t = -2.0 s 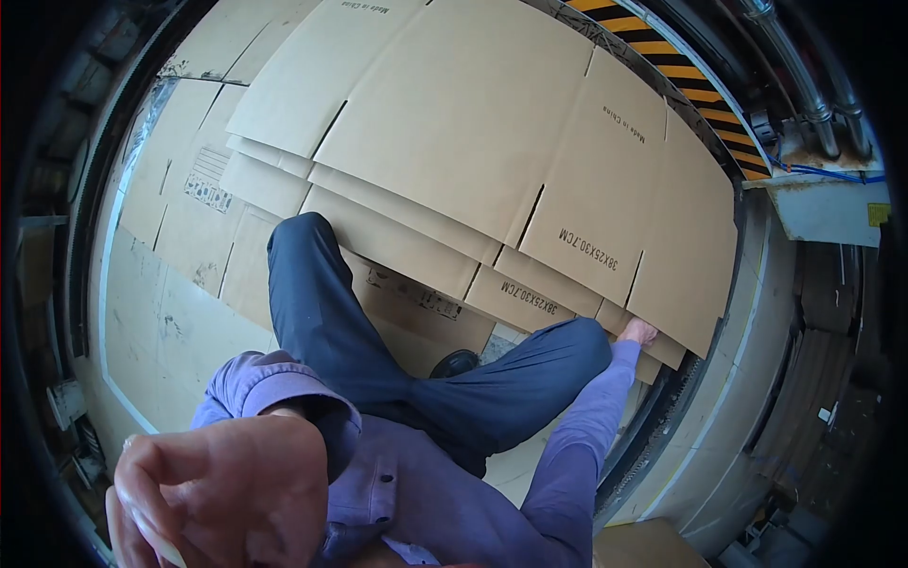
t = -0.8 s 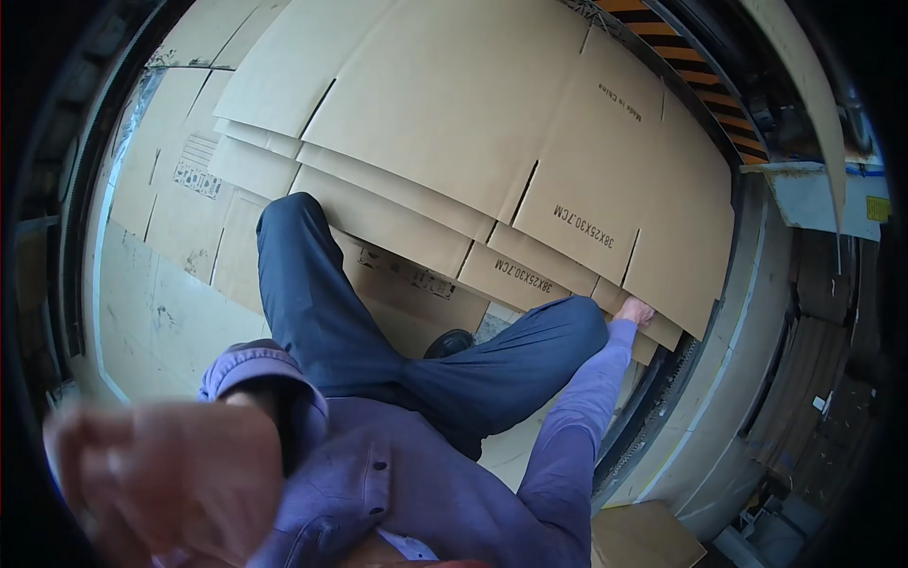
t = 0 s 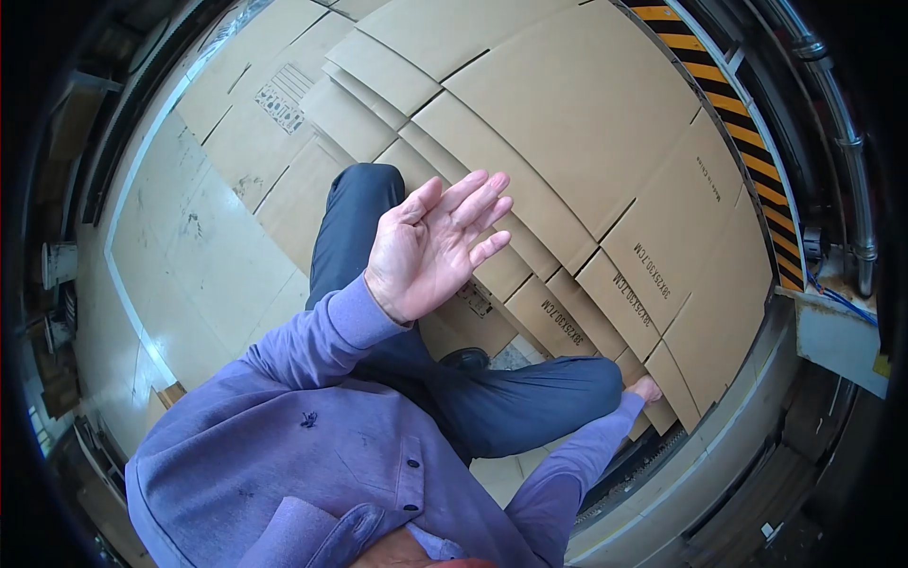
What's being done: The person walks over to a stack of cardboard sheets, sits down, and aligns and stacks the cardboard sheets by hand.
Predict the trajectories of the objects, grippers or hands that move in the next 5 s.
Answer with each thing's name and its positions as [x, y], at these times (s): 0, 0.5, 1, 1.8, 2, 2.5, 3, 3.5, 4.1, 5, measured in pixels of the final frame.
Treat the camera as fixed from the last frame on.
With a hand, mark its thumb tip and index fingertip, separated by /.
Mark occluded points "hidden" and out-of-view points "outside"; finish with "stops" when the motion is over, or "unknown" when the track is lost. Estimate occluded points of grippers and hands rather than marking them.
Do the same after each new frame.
bunch of flat cardboard sheets: [562, 189] [562, 189] [562, 189] [552, 181] [582, 177] [635, 176] [649, 172] [639, 181] [651, 165] [642, 210]
left hand: [440, 186]/[490, 174] [449, 196]/[476, 178] [478, 202]/[482, 151] [419, 171]/[450, 139] [419, 165]/[450, 138] [420, 140]/[461, 101] [448, 115]/[483, 84] [442, 102]/[424, 83] [470, 60]/[449, 69] [424, 102]/[415, 112]
right hand: [654, 379]/[656, 379] [653, 377]/[653, 379] [654, 375]/[652, 379] [660, 372]/[657, 373] [659, 402]/[658, 399] [674, 382]/[667, 396] [687, 365]/[673, 378] [673, 400]/[661, 396] [697, 370]/[680, 376] [675, 393]/[664, 397]

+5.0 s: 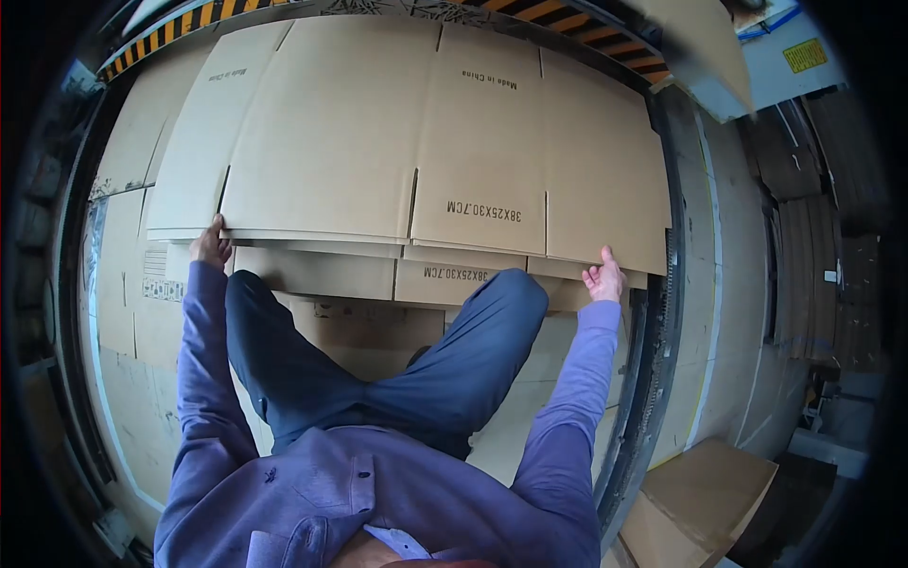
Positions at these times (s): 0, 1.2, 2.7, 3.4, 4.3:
bunch of flat cardboard sheets: [390, 142] [354, 135] [331, 162] [331, 144] [346, 164]
left hand: [220, 212]/[221, 223] [202, 184]/[204, 209] [260, 221]/[271, 218] [254, 204]/[264, 207] [226, 210]/[249, 220]
right hand: [607, 245]/[603, 257] [598, 224]/[598, 250] [490, 249]/[492, 238] [482, 232]/[482, 225] [521, 246]/[524, 244]

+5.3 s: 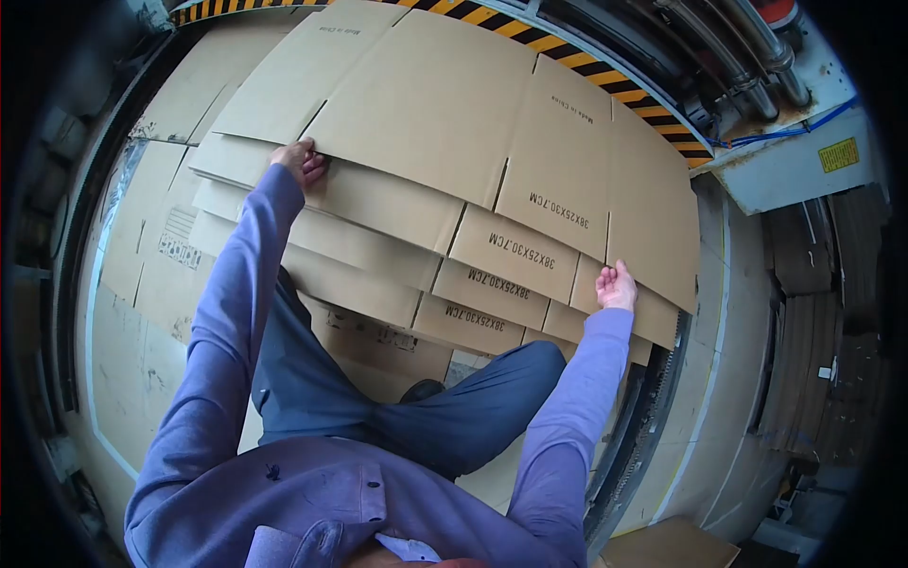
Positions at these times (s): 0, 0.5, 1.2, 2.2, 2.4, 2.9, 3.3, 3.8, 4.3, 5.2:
bunch of flat cardboard sheets: [426, 213] [424, 160] [403, 166] [392, 149] [388, 145] [404, 150] [427, 147] [427, 158] [425, 157] hidden
printed brown cardboard sheet: [461, 121] [429, 152] hidden hidden hidden hidden hidden hidden hidden hidden
printed brown cardboard sheet: hidden hidden hidden hidden hidden hidden hidden hidden [583, 60] [310, 185]
left hand: [310, 139]/[311, 145] [286, 175]/[287, 203] [260, 179]/[268, 197] [277, 176]/[277, 190] [269, 178]/[266, 192] [265, 171]/[267, 185] [247, 175]/[228, 173] unknown
right hand: [620, 260]/[617, 267] [607, 302]/[601, 315] [625, 314]/[623, 327] [562, 290]/[561, 295] [587, 299]/[580, 305] [613, 294]/[609, 313] [610, 288]/[612, 313] [609, 289]/[611, 316] [608, 288]/[610, 315] [610, 296]/[628, 300]

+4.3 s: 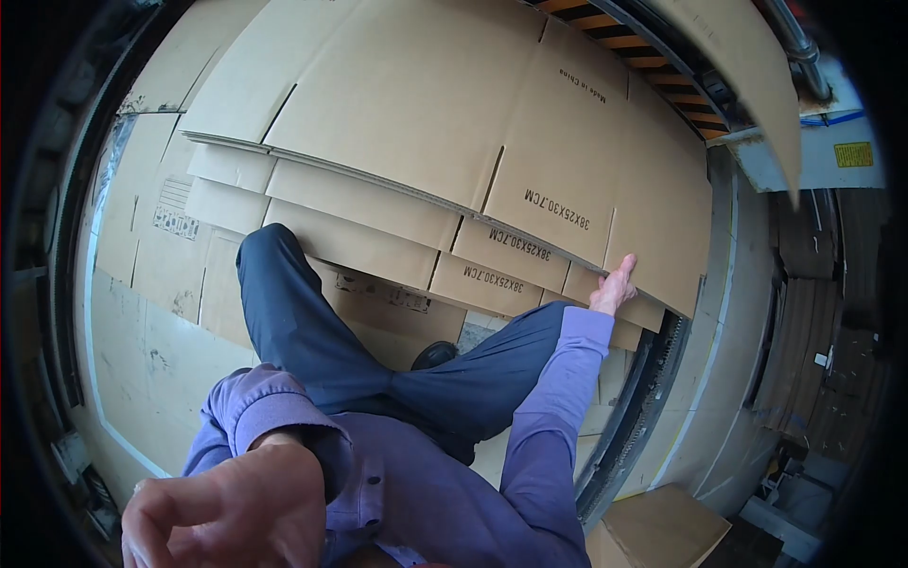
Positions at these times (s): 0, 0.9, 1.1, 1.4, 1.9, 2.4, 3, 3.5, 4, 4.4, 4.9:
bunch of flat cardboard sheets: [451, 111] hidden hidden hidden hidden hidden [450, 154] [447, 155] [448, 157] [451, 159] [449, 136]
printed brown cardboard sheet: [724, 50] [361, 133] [363, 137] [380, 133] [390, 125] [418, 120] [447, 102] [449, 102] [459, 110] [473, 101] [632, 36]
right hand: [631, 255]/[629, 282] [636, 264]/[651, 270] [611, 245]/[629, 246] [617, 240]/[628, 244] [621, 242]/[625, 248] [610, 258]/[616, 262] [605, 257]/[609, 260] [602, 259]/[608, 262] [575, 285]/[604, 287] [630, 282]/[636, 269] [867, 254]/[879, 263]

